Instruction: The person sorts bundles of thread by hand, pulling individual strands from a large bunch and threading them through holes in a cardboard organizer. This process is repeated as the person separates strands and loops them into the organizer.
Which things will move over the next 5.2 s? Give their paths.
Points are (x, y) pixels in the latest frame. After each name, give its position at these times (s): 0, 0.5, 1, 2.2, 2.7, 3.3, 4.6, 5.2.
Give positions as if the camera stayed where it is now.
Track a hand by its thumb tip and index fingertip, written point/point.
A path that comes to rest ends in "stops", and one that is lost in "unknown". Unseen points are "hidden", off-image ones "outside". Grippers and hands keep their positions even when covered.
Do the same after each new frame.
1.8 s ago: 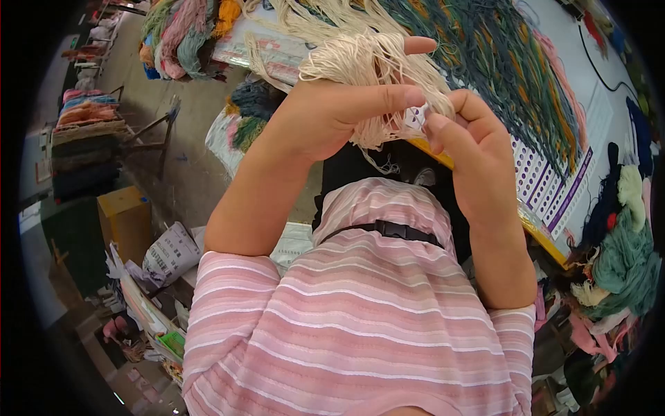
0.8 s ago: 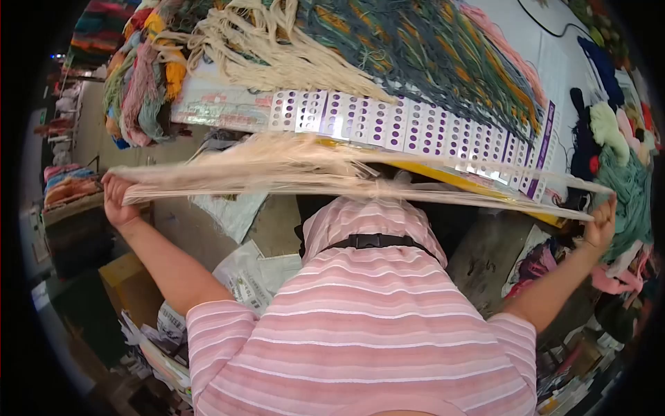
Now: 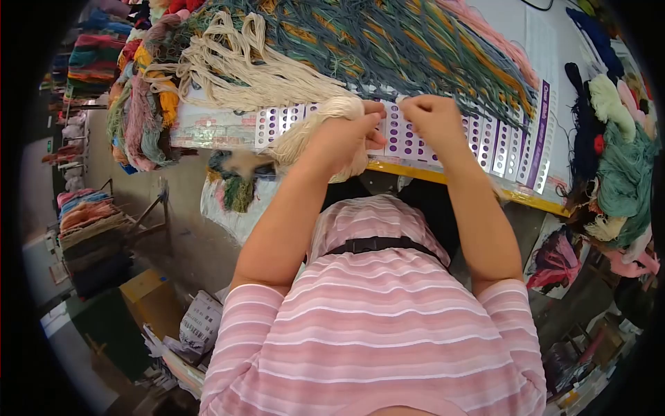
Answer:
large cream thread bundle: (327, 116) (340, 106) (305, 99) (317, 121) (274, 129) (270, 133) (252, 141) (249, 139)
small bunch of cream strands: (488, 179) (473, 162) (400, 108) hidden hidden hidden hidden hidden
left hand: (380, 117)/(384, 109) (396, 108)/(395, 110) (304, 65)/(316, 68) (327, 95)/(374, 93) (317, 133)/(331, 103) (314, 139)/(332, 101) (298, 156)/(316, 104) (285, 148)/(314, 102)
right hand: (406, 104)/(406, 109) (407, 118)/(406, 113) (417, 116)/(419, 111) (341, 139)/(338, 130) (349, 148)/(336, 159) (342, 163)/(338, 163) (325, 169)/(321, 166) (330, 173)/(320, 167)

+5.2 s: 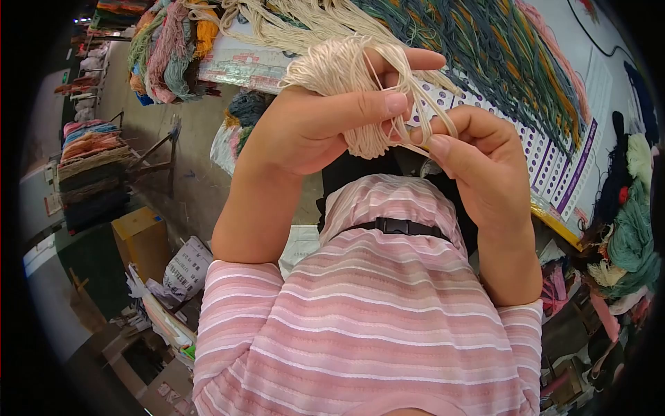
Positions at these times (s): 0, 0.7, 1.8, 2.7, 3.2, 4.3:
large cream thread bundle: (343, 73) (346, 72) (349, 75) (337, 68) (341, 66) (329, 63)
left hand: (404, 97)/(426, 60) (424, 104)/(433, 54) (428, 116)/(434, 61) (416, 100)/(421, 55) (417, 93)/(425, 56) (379, 98)/(413, 71)
right hand: (436, 143)/(424, 133) (452, 134)/(445, 129) (428, 139)/(430, 139) (421, 133)/(418, 126) (429, 135)/(404, 137) (453, 148)/(428, 143)

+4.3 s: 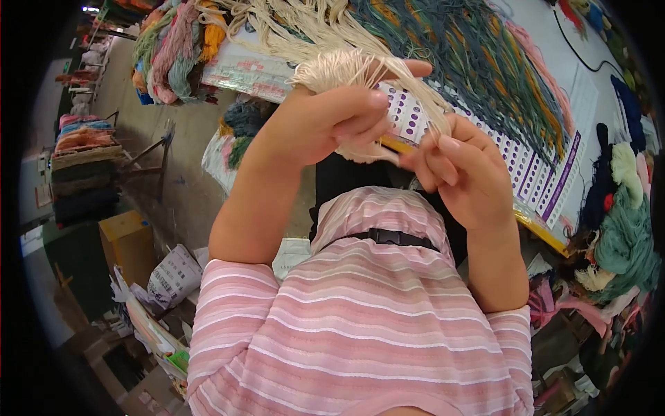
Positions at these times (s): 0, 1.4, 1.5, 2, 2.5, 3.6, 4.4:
large cream thread bundle: (343, 71) (423, 101) (422, 99) (414, 78) (443, 81) (435, 117) (396, 126)
small bunch of cream strands: (431, 106) (543, 181) (543, 180) (482, 134) (496, 126) hidden hidden
left hand: (385, 103)/(412, 83) (471, 123)/(470, 127) (468, 121)/(469, 125) (449, 86)/(447, 86) (482, 105)/(481, 99) (461, 98)/(481, 105) (415, 86)/(453, 96)
right hand: (445, 147)/(424, 143) (478, 121)/(475, 123) (479, 119)/(477, 121) (483, 138)/(484, 125) (490, 133)/(493, 120) (454, 131)/(444, 129) (420, 121)/(415, 113)

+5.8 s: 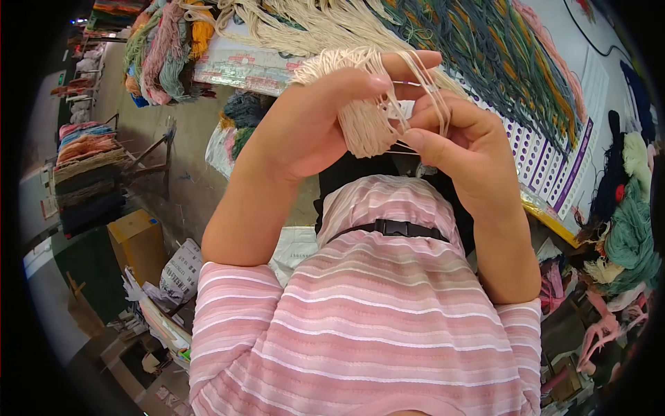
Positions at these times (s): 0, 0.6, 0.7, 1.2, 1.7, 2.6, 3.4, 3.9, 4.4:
large cream thread bundle: (359, 104) (343, 82) (343, 83) (340, 80) (347, 74) (359, 115) (363, 118) (271, 114) (218, 105)
small bunch of cream strands: hidden hidden hidden hidden hidden hidden hidden (521, 194) (591, 282)
left hand: (380, 71)/(421, 59) (410, 114)/(427, 73) (413, 115)/(427, 76) (417, 109)/(427, 70) (403, 77)/(430, 73) (387, 63)/(432, 73) (392, 77)/(438, 81) (155, 84)/(150, 106) (157, 61)/(168, 47)
right hand: (409, 136)/(410, 130) (431, 137)/(416, 140) (432, 138)/(417, 141) (440, 132)/(427, 143) (441, 134)/(424, 101) (424, 129)/(416, 106) (416, 130)/(411, 117) (622, 231)/(622, 227) (644, 290)/(645, 275)

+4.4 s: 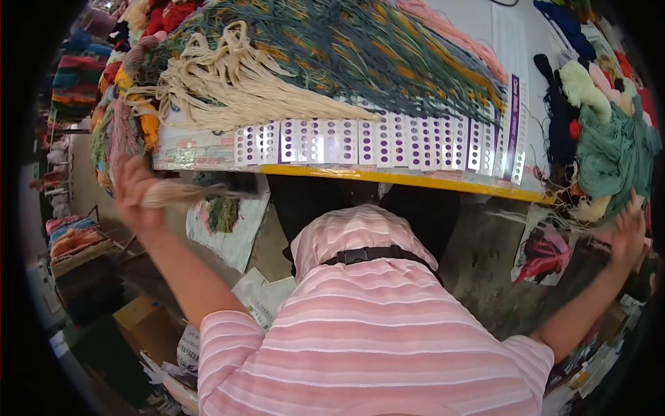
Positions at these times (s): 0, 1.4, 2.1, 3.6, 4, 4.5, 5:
large cream thread bundle: (171, 193) (303, 126) (314, 102) (221, 123) (248, 225) (299, 187) (272, 167)
small bunch of cream strands: (577, 227) (399, 120) (396, 115) (320, 80) stops
left hand: (118, 169)/(123, 156) (295, 69)/(303, 76) (337, 81)/(334, 86) (196, 52)/(206, 50) (211, 196)/(242, 163) (284, 164)/(336, 140) (286, 171)/(308, 145)
right hand: (638, 204)/(633, 190) (420, 138)/(418, 125) (422, 126)/(421, 112) (425, 130)/(426, 138) (355, 368)/(354, 364) (325, 185)/(320, 181) (331, 182)/(327, 181)

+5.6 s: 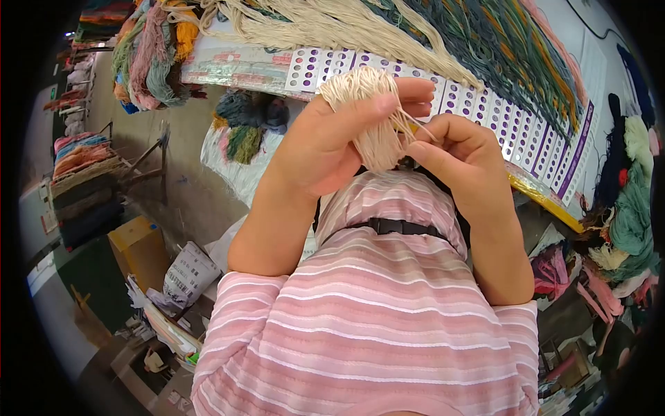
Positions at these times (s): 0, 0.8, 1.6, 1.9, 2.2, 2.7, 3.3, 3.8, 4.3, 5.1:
large cream thread bundle: (369, 104) (374, 95) (383, 100) (395, 102) (391, 94) (411, 88) (407, 95) (408, 94) (410, 91) (397, 77)
left hand: (387, 97)/(420, 85) (419, 120)/(425, 77) (403, 87)/(439, 85) (418, 92)/(448, 85) (427, 123)/(443, 80) (437, 104)/(467, 83) (432, 105)/(462, 89) (438, 100)/(466, 88) (431, 93)/(466, 86) (419, 139)/(451, 103)
right hand: (412, 150)/(412, 144) (438, 149)/(425, 143) (439, 142)/(442, 131) (427, 159)/(430, 147) (443, 156)/(441, 152) (450, 138)/(447, 108) (454, 142)/(448, 142) (444, 131)/(439, 121) (439, 136)/(435, 112) (505, 159)/(493, 156)

